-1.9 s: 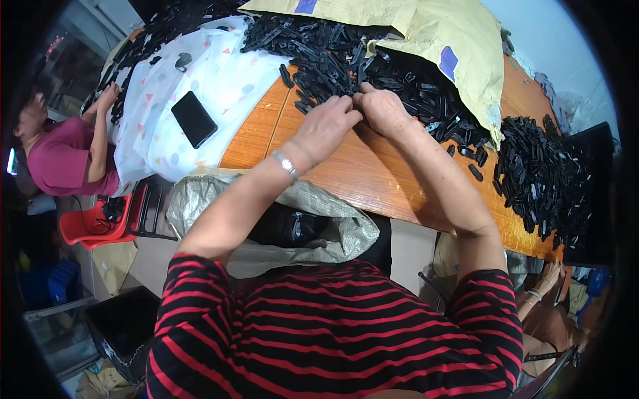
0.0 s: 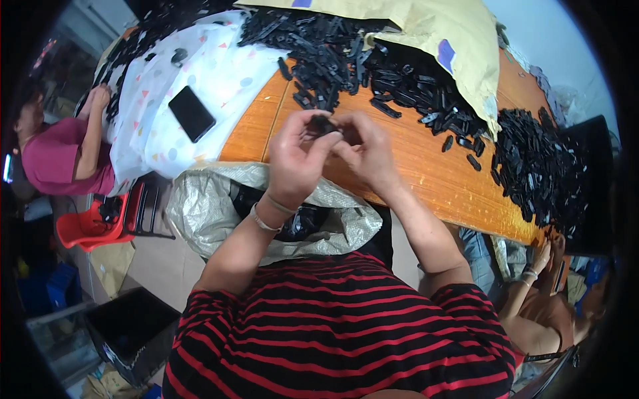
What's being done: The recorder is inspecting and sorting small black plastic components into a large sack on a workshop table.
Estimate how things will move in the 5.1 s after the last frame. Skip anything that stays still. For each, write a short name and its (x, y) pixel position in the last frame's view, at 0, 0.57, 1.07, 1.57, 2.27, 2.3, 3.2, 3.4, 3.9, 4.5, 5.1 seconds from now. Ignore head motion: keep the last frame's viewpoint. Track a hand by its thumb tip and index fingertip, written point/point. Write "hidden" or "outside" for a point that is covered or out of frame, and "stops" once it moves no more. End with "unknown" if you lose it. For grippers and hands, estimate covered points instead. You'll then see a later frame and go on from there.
black plastic component: hidden (305, 104) (341, 122) (340, 133) (336, 123) (335, 123) (324, 123) (324, 128) hidden hidden hidden
black plastic component: hidden hidden hidden hidden (345, 107) (349, 106) (328, 122) (329, 125) hidden hidden hidden
black plastic component: hidden hidden hidden hidden hidden hidden hidden hidden (302, 105) (307, 114) (316, 135)
left hand: (343, 136)/(337, 119) (252, 174)/(252, 174) (350, 123)/(352, 120) (341, 128)/(335, 116) (340, 129)/(337, 103) (338, 127)/(334, 102) (335, 133)/(327, 112) (334, 133)/(329, 118) (266, 180)/(263, 175) (296, 114)/(302, 101) (306, 137)/(305, 128)
right hand: (334, 141)/(341, 121) (392, 117)/(397, 108) (364, 132)/(368, 124) (371, 109)/(368, 104) (345, 121)/(352, 115) (347, 121)/(354, 113) (335, 137)/(341, 123) (327, 142)/(341, 124) (358, 149)/(363, 142) (424, 125)/(423, 101) (373, 129)/(373, 118)

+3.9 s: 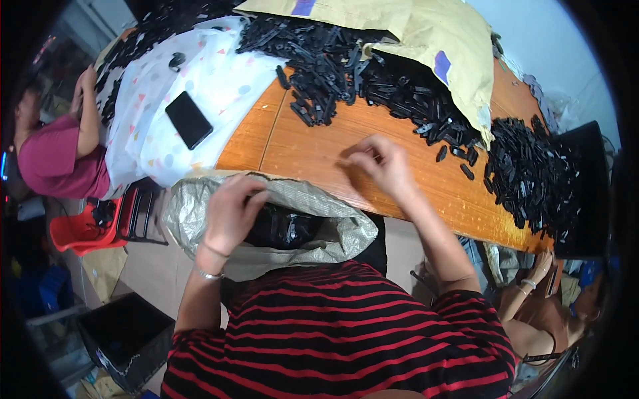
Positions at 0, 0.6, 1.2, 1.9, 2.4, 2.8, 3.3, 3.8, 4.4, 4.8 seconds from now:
black plastic component: (302, 114) (306, 122) (315, 144) (324, 148) (311, 155) (312, 151) (312, 145) (306, 154) (307, 159) (303, 161)
black plastic component: hidden hidden (366, 135) (329, 117) (327, 143) (319, 145) (321, 144) (313, 151) (315, 157) (312, 159)
left hand: (265, 188)/(262, 182) (295, 122)/(301, 109) (304, 145)/(304, 137) (323, 152)/(322, 141) (321, 160)/(321, 147) (316, 154)/(310, 131) (311, 150)/(306, 125) (313, 161)/(306, 135) (311, 167)/(307, 144) (307, 169)/(300, 147)
right hand: (356, 159)/(361, 152) (420, 136)/(420, 112) (371, 138)/(371, 128) (331, 123)/(333, 111) (324, 152)/(319, 132) (326, 147)/(331, 134) (326, 152)/(329, 139) (308, 169)/(319, 149) stops

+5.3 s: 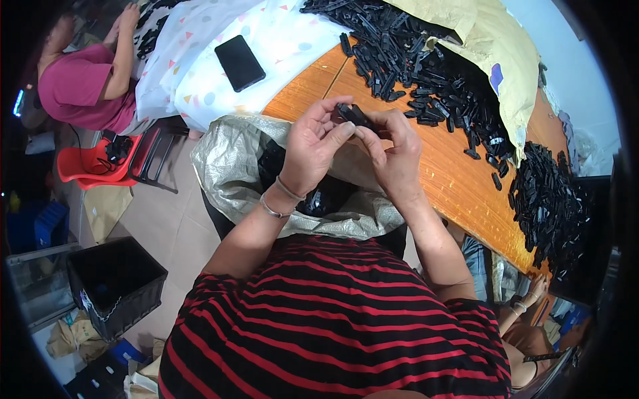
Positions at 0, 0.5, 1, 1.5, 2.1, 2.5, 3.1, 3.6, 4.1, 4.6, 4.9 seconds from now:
black plastic component: (349, 115) (332, 136) (339, 114) (342, 124) hidden hidden hidden hidden hidden hidden hidden
black plastic component: (358, 116) (394, 106) (357, 118) (349, 123) hidden hidden hidden hidden hidden hidden hidden
black plastic component: hidden hidden hidden hidden hidden hidden hidden (341, 82) (363, 90) stops
black plastic component: (395, 96) (395, 96) (395, 96) (395, 96) (395, 96) (395, 91) (387, 111) (382, 122) (381, 88) (375, 90) (373, 89)
left hand: (351, 122)/(353, 107) (342, 132)/(341, 132) (346, 119)/(351, 110) (349, 131)/(347, 106) (310, 156)/(309, 151) (363, 82)/(371, 78) (353, 91)/(341, 86) (344, 94)/(342, 86) (365, 99)/(367, 88) (366, 98)/(367, 83) (375, 103)/(374, 80)
right hand: (357, 130)/(368, 119) (388, 120)/(391, 117) (359, 128)/(361, 117) (346, 132)/(357, 115) (379, 125)/(383, 119) (387, 96)/(393, 96) (388, 123)/(394, 121) (385, 130)/(393, 120) (380, 102)/(383, 91) (373, 101)/(379, 93) (373, 102)/(381, 92)

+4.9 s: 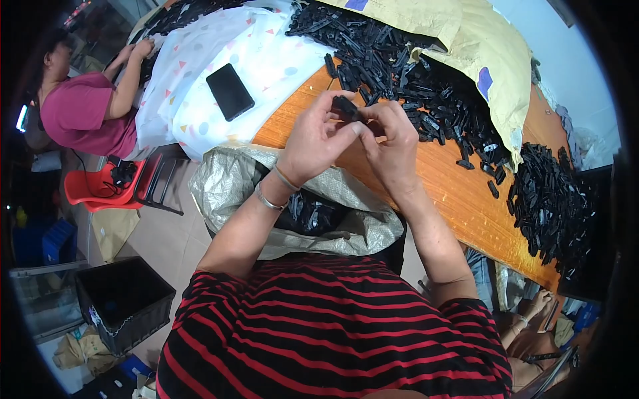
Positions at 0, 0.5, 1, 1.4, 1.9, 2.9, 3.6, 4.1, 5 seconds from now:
black plastic component: (344, 108) (346, 124) hidden hidden hidden hidden hidden hidden hidden
black plastic component: (358, 111) (358, 111) (358, 111) (358, 120) (355, 117) (356, 124) (349, 142) hidden hidden
black plastic component: hidden hidden (420, 136) (414, 136) (386, 123) (369, 129) (350, 146) hidden hidden
black plastic component: hidden hidden hidden hidden hidden hidden (371, 107) (371, 107) (352, 115)
left hand: (357, 125)/(355, 101) (355, 133)/(355, 120) (312, 165)/(310, 156) (349, 115)/(356, 106) (352, 125)/(354, 115) (365, 134)/(365, 112) (351, 149)/(353, 133) (350, 131)/(345, 123) (355, 118)/(355, 105)
right hand: (356, 123)/(364, 112) (345, 135)/(358, 119) (373, 162)/(376, 154) (423, 140)/(427, 130) (381, 131)/(384, 112) (365, 138)/(371, 119) (342, 159)/(361, 151) (422, 136)/(426, 130) (397, 151)/(391, 139)

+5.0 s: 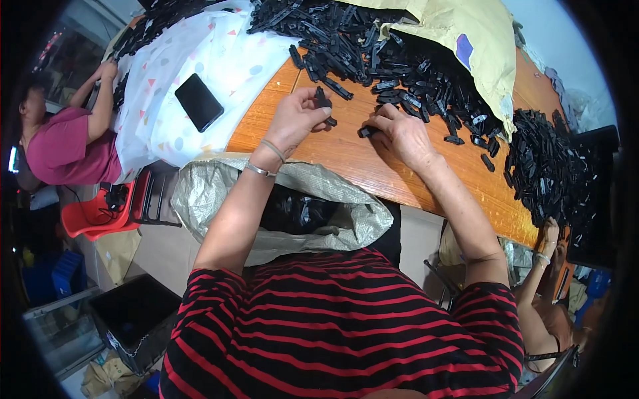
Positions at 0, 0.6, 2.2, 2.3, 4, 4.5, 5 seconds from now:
black plastic component: (323, 106) (335, 116) (277, 156) (277, 156) hidden hidden hidden
black plastic component: (367, 131) (369, 126) (369, 126) (369, 126) (345, 110) (345, 114) (341, 114)
black plastic component: (337, 89) (337, 89) (337, 89) (337, 89) (329, 106) (327, 110) (330, 112)
left hand: (328, 107)/(326, 94) (339, 122)/(340, 108) (299, 161)/(297, 157) (293, 167)/(291, 163) (329, 108)/(331, 96) (324, 110)/(328, 97) (333, 125)/(330, 101)
right hand: (378, 135)/(370, 124) (374, 122)/(374, 110) (311, 171)/(314, 153) (312, 176)/(313, 158) (348, 114)/(351, 103) (343, 119)/(346, 105) (335, 127)/(344, 103)

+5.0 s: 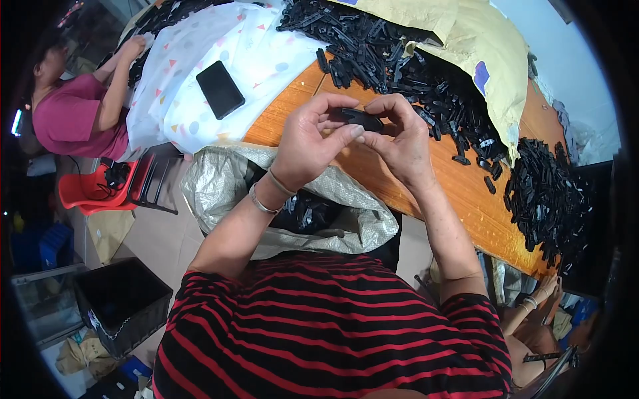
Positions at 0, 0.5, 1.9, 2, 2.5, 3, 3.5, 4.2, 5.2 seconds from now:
black plastic component: hidden hidden (387, 143) (387, 148) (385, 141) (367, 122) (365, 114) (359, 117) (342, 132)
black plastic component: hidden hidden (347, 93) (347, 93) (359, 101) (357, 110) (361, 125) (348, 113) (343, 129)
black plastic component: (323, 61) (323, 61) hidden hidden (333, 69) stops
left hand: (357, 130)/(356, 106) (352, 133)/(352, 110) (329, 86)/(333, 80) (334, 95)/(337, 88) (342, 107)/(345, 100) (342, 113)/(340, 108) (357, 123)/(357, 107) (349, 122)/(351, 104) (348, 136)/(350, 124)
right hand: (356, 133)/(368, 111) (352, 134)/(368, 122) (393, 149)/(399, 137) (393, 152)/(398, 141) (386, 148)/(390, 138) (366, 130)/(373, 123) (364, 124)/(369, 116) (361, 126)/(365, 117) (333, 143)/(351, 130)

